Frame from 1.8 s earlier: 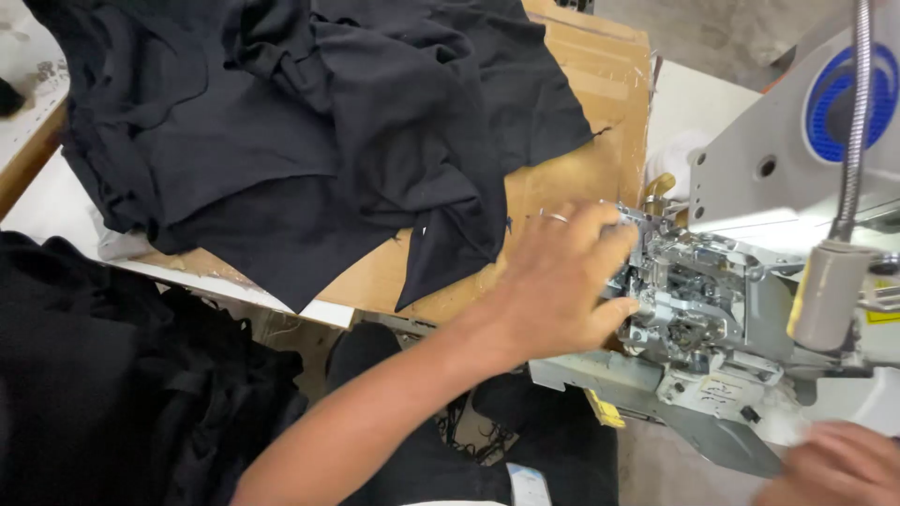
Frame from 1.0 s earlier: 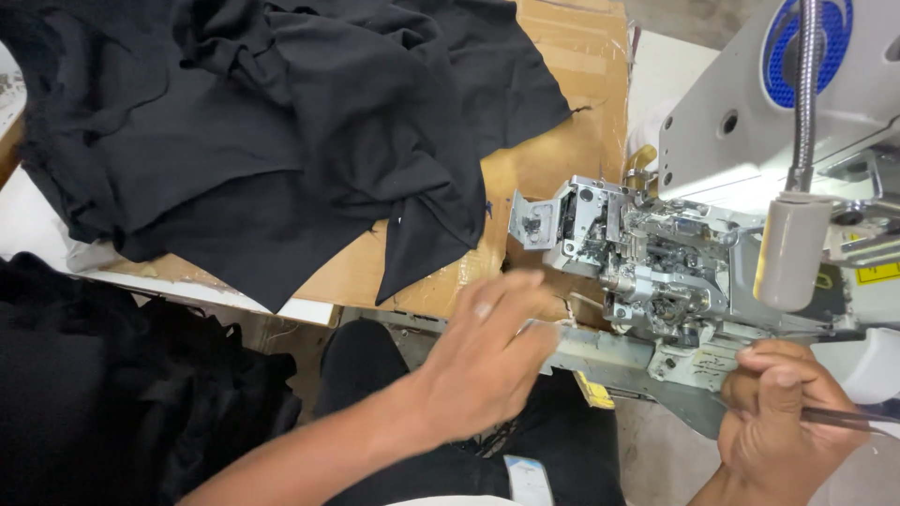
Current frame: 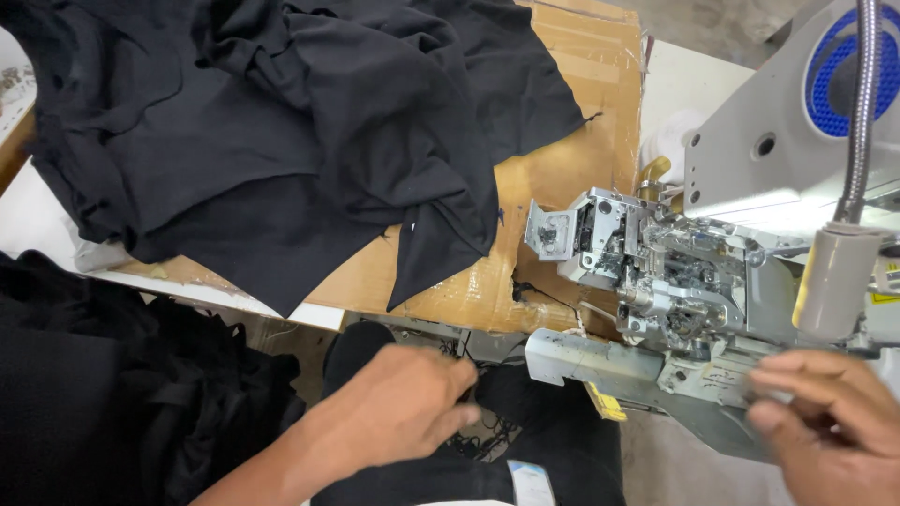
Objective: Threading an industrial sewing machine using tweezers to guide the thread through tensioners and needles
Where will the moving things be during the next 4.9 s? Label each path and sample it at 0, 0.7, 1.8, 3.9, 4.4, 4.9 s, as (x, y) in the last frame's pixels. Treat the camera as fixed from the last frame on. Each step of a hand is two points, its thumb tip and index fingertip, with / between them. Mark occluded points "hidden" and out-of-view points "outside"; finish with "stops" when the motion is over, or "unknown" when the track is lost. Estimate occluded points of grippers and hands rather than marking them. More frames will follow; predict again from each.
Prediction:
metal tweezers: (816, 416) hidden (723, 389) hidden (547, 367) (552, 372)
thin black thread: hidden hidden (452, 362) (415, 231) (470, 255) (426, 220)
left hand: (470, 422)/(450, 398) (456, 390)/(449, 392) (444, 366)/(442, 366) (381, 229)/(390, 231) (460, 255)/(469, 245) (430, 253)/(444, 264)
right hand: (737, 414)/(751, 369) (820, 480)/(833, 419) (682, 375)/(693, 361) (862, 442)/(855, 418) (835, 449)/(818, 423) (696, 444)/(673, 418)

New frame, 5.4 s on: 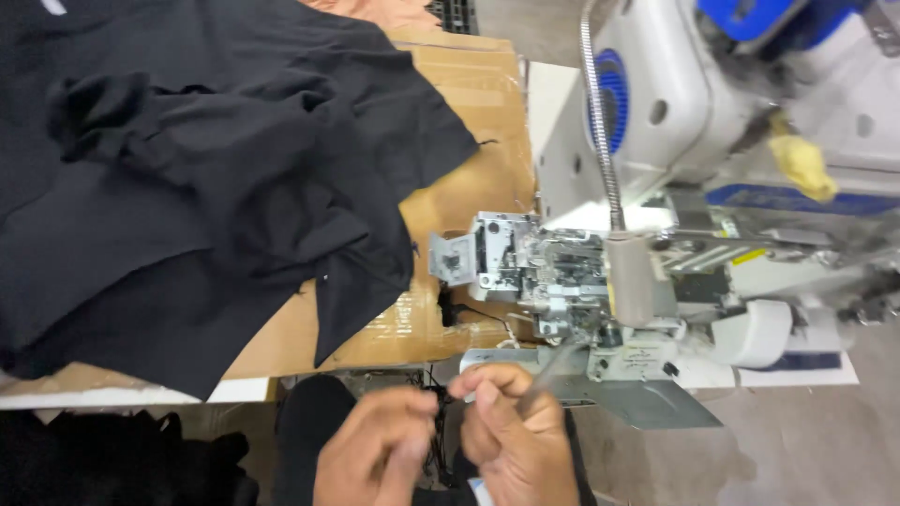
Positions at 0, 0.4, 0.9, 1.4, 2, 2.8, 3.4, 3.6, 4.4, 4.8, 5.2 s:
metal tweezers: (502, 393) (501, 404) hidden hidden (579, 347) (598, 367) (512, 433) (511, 416) (502, 455) (515, 447) (548, 458)
thin black thread: (444, 396) (439, 412) (473, 421) (512, 432) (459, 383) (474, 365) (482, 372) (478, 384) (482, 365) (479, 333) (487, 346)
right hand: (486, 391)/(468, 384) (460, 406)/(448, 406) (469, 489)/(453, 467) (532, 472)/(508, 445) (500, 358)/(490, 349) (510, 367)/(513, 357) (495, 427)/(491, 418) (495, 428)/(484, 415) (470, 466)/(484, 446) (542, 502)/(509, 457) (514, 442)/(519, 426)

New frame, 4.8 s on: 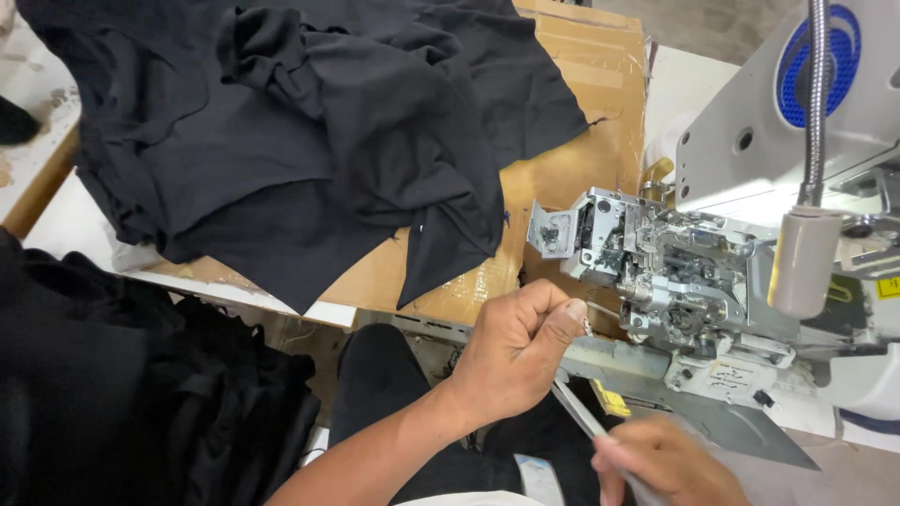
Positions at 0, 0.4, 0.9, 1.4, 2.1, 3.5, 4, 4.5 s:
metal tweezers: (593, 429) (635, 447) (667, 419) (660, 412) (620, 338) (624, 319) (618, 319) (630, 331)
thin black thread: (585, 306) (593, 320) (592, 326) (578, 321) (515, 233) (504, 238) (502, 239) hidden
left hand: (581, 309)/(570, 337) (588, 315)/(573, 346) (586, 317)/(576, 351) (555, 296)/(554, 325) (441, 226)/(424, 242) (449, 241)/(438, 240) (446, 241)/(437, 245) (577, 298)/(583, 245)
right hand: (615, 489)/(586, 438) (599, 422)/(609, 407) (633, 385)/(637, 374) (632, 374)/(627, 374) (598, 268)/(616, 345) (617, 250)/(603, 301) (617, 255)/(602, 297) (610, 287)/(603, 340)

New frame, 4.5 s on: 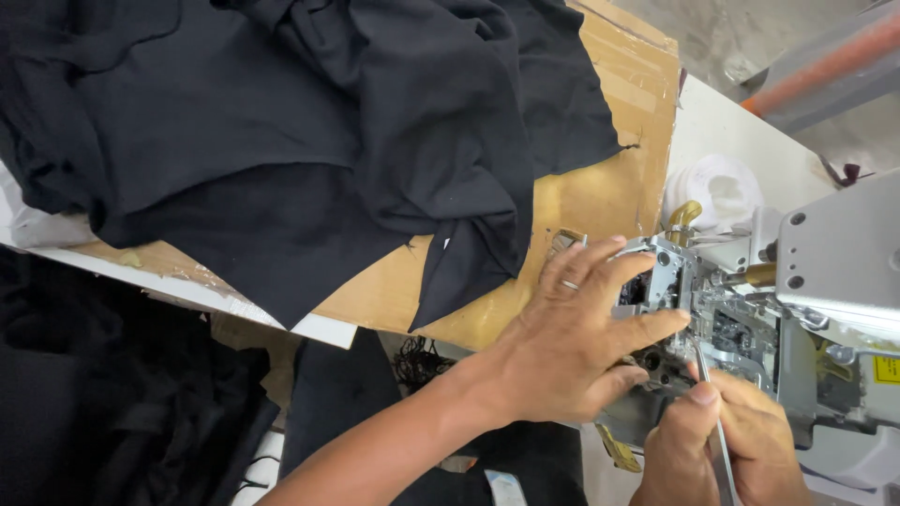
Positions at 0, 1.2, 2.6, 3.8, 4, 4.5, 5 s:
metal tweezers: (716, 429) (690, 401) (696, 405) (656, 417) (627, 403) (645, 295) hidden
left hand: (640, 368)/(665, 316) (596, 338)/(646, 328) (585, 334)/(639, 330) (628, 423)/(618, 364) (645, 420)/(625, 409) (611, 312)/(630, 298) (648, 312)/(672, 312)
right hand: (700, 376)/(673, 426) (693, 335)/(665, 369) (698, 337)/(670, 379) (644, 423)/(643, 437) (625, 434)/(613, 413) (554, 476)/(582, 468) (533, 483)/(551, 463)

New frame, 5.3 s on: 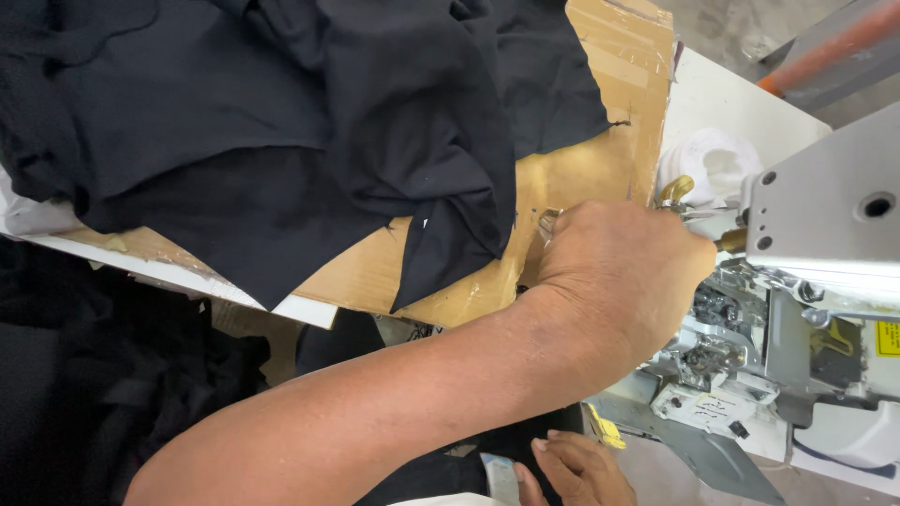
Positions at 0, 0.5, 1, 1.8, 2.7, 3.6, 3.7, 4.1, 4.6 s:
metal tweezers: hidden hidden hidden (647, 255) (643, 242) (508, 129) (503, 161) (569, 270) (602, 239)
small hinged metal cover plate: (579, 245) (579, 245) (579, 245) (579, 245) (579, 245) (579, 245) (579, 245) (612, 238) (652, 247)
left hand: (623, 300)/(665, 298) (632, 271)/(660, 276) (572, 129)/(583, 139) (644, 277)/(631, 249) (623, 269)/(583, 271) (549, 164)/(544, 147) (541, 180)/(526, 179) (597, 220)/(603, 245) (642, 250)/(629, 271)
right hand: (518, 462)/(534, 438) (531, 463)/(548, 441) (535, 460)/(545, 437) (500, 446)/(507, 426) (474, 454)/(480, 440) outside (794, 428)/(820, 415) (710, 359)/(759, 334) (676, 406)/(701, 362)

